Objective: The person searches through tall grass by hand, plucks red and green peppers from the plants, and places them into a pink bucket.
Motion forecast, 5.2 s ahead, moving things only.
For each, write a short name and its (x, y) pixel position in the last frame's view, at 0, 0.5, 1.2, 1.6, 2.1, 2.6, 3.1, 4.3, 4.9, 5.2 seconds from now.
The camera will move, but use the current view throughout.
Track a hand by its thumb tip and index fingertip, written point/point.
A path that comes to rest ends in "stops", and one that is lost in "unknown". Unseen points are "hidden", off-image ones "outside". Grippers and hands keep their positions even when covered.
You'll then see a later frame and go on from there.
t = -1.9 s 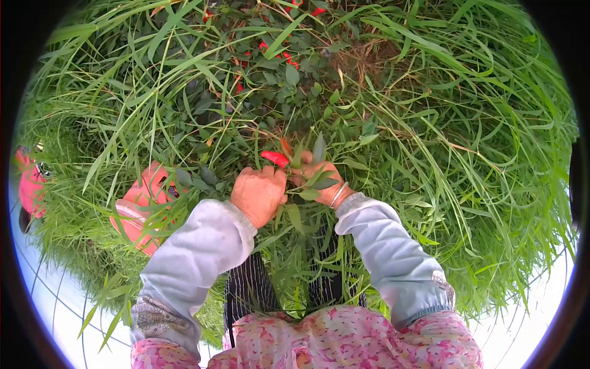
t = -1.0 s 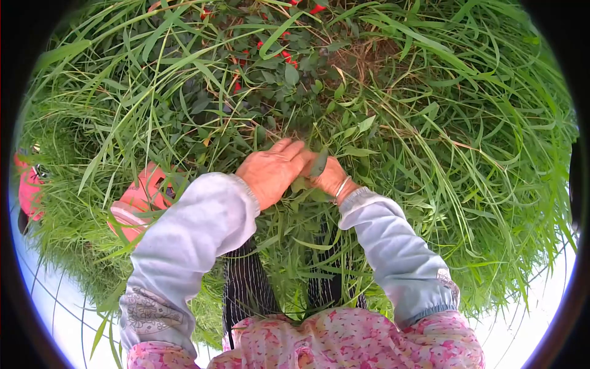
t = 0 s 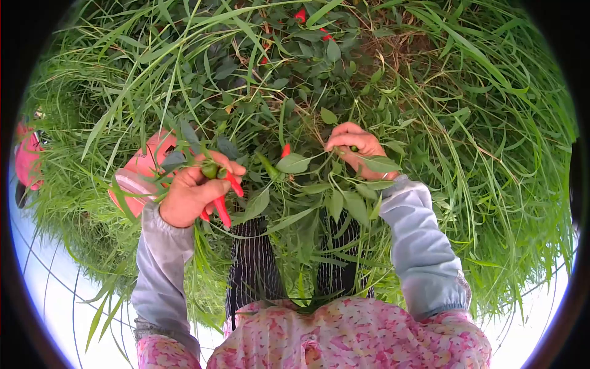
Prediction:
bunch of red and green peppers: (220, 191) (263, 172) (275, 202) (237, 209) (124, 205) (262, 197) (106, 224) hidden hidden hidden
small red pepper: (286, 151) (286, 151) (286, 151) (286, 151) (286, 151) (286, 151) (286, 151) (286, 151) (322, 186) hidden
left hand: (225, 181)/(229, 167) (273, 161)/(276, 149) (285, 193)/(281, 179) (243, 199)/(227, 182) (117, 189)/(108, 172) (258, 174)/(243, 154) (94, 217)/(92, 217) (285, 287)/(293, 277) (334, 228)/(349, 185) (312, 223)/(324, 205)
right hand: (338, 153)/(330, 149) (358, 162)/(353, 161) (343, 178)/(313, 162) (311, 190)/(296, 174) (296, 188)/(272, 167) (310, 181)/(283, 164) (316, 196)/(299, 181) (358, 208)/(361, 195) (362, 210)/(366, 197) (346, 204)/(352, 192)

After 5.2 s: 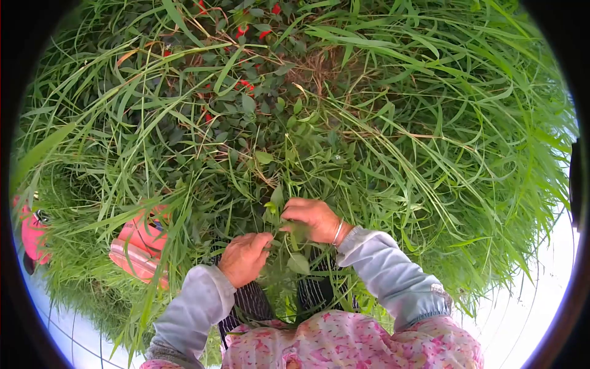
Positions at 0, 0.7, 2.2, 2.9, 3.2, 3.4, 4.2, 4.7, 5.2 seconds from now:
left hand: (263, 251)/(269, 234) (254, 273)/(253, 255) (247, 229)/(241, 190) (273, 198)/(277, 181) (255, 185)/(257, 153) (223, 149)/(221, 137) (220, 131)/(215, 116) (211, 130)/(205, 120) (212, 135)/(211, 127)
right hand: (286, 229)/(287, 218) (284, 230)/(278, 215) (275, 220)/(275, 209) (265, 101)/(267, 90) (251, 85)/(252, 78) (238, 87)/(241, 81) (232, 120)/(228, 118) (251, 88)/(260, 84) (253, 90)/(253, 80)

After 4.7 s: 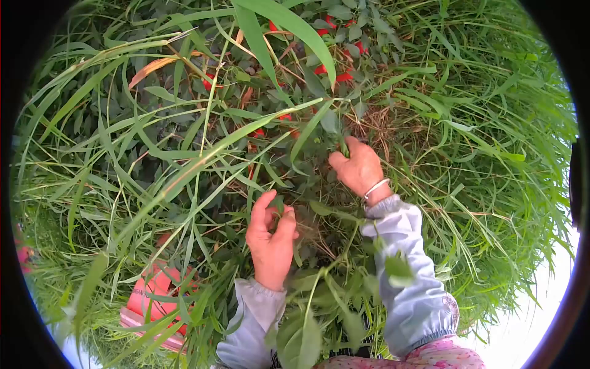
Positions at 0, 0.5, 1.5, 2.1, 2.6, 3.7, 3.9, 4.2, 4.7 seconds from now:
bunch of red peppers: hidden hidden (356, 149) hidden hidden (321, 220) (333, 207) hidden hidden
left hand: (292, 212)/(277, 194) (292, 219)/(284, 205) (299, 230)/(295, 220) (300, 270)/(304, 254) (303, 207)/(296, 199) (301, 170)/(307, 162) (274, 170)/(277, 159) (280, 176)/(289, 171) (276, 180)/(288, 172)
right hand: (335, 155)/(339, 148) (328, 153)/(324, 139) (372, 143)/(359, 139) (308, 241)/(300, 226) (305, 245)/(301, 235) (319, 216)/(313, 198) (333, 190)/(329, 185) (310, 169)/(306, 148) (287, 201)/(290, 183)

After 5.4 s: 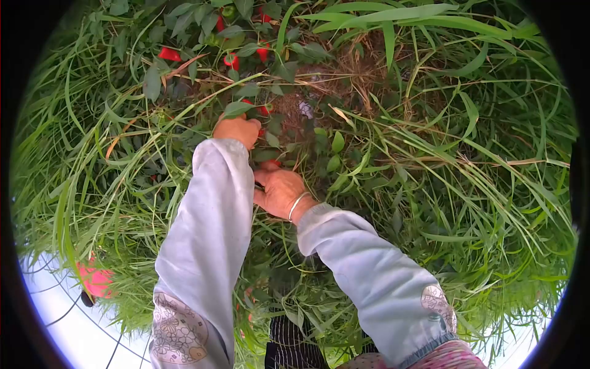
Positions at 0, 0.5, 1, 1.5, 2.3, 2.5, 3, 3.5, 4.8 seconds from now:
bunch of red peppers: hidden hidden (285, 182) (256, 141) (248, 172) (260, 158) (268, 159) (268, 183) (170, 344)
bunch of red peppers: hidden hidden (249, 123) (207, 148) (224, 159) (241, 163) (239, 168) (223, 178) (176, 338)
left hand: (253, 127)/(246, 123) (250, 119)/(252, 112) (250, 128)/(247, 115) (220, 147)/(216, 140) (224, 168)/(222, 159) (241, 168)/(241, 160) (244, 140)/(242, 123) (232, 170)/(234, 169) (175, 335)/(177, 331)
right hand: (248, 193)/(252, 178) (259, 225)/(258, 212) (284, 176)/(288, 171) (252, 141)/(254, 129) (238, 156)/(240, 153) (257, 136)/(254, 143) (265, 134)/(258, 141) (261, 164)/(260, 170) (158, 340)/(164, 336)

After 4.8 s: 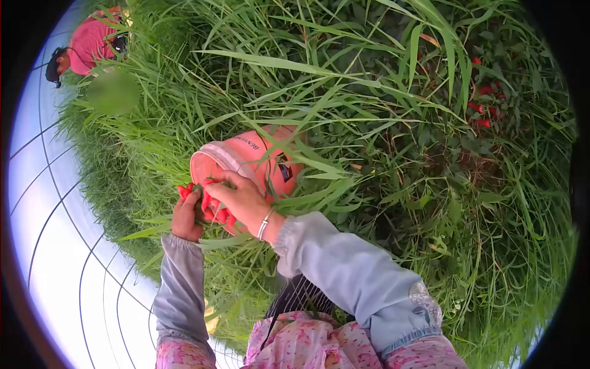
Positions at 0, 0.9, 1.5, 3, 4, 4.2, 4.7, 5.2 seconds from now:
bunch of red peppers: hidden hidden hidden hidden (444, 161) (443, 160) (440, 159) (454, 196)
left hand: (190, 189)/(195, 185) (430, 179)/(436, 174) (409, 185)/(409, 178) (469, 170)/(470, 168) (444, 167)/(448, 159) (458, 167)/(454, 163) (450, 169)/(447, 164) (443, 198)/(453, 184)
right hand: (206, 190)/(206, 186) (448, 170)/(449, 161) (448, 176)/(445, 177) (466, 177)/(458, 171) (460, 186)/(447, 172) (460, 185)/(447, 171) (449, 183)/(439, 175) (446, 182)/(438, 174)

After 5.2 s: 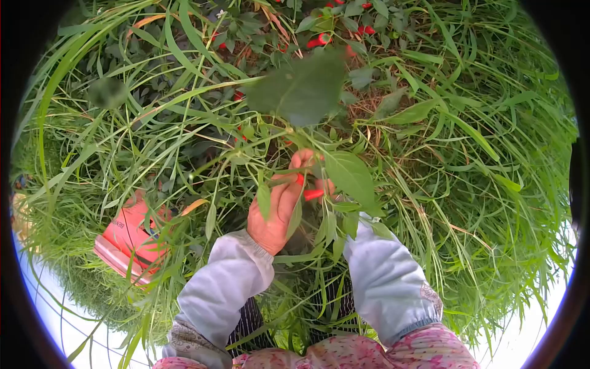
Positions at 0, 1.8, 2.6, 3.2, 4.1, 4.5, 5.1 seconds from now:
bunch of red peppers: (312, 193) hidden (210, 149) (220, 149) (233, 148) (237, 182) (103, 242)
left hand: (295, 204)/(297, 180) (278, 131)/(289, 123) (221, 155)/(216, 154) (247, 146)/(256, 136) (238, 142)/(235, 138) (242, 182)/(242, 174) (98, 235)/(96, 227)
right hand: (311, 168)/(296, 162) (324, 159)/(320, 155) (333, 151)/(329, 153) (329, 153)/(326, 149) (322, 154)/(317, 153) (284, 174)/(282, 140) (270, 181)/(272, 153)

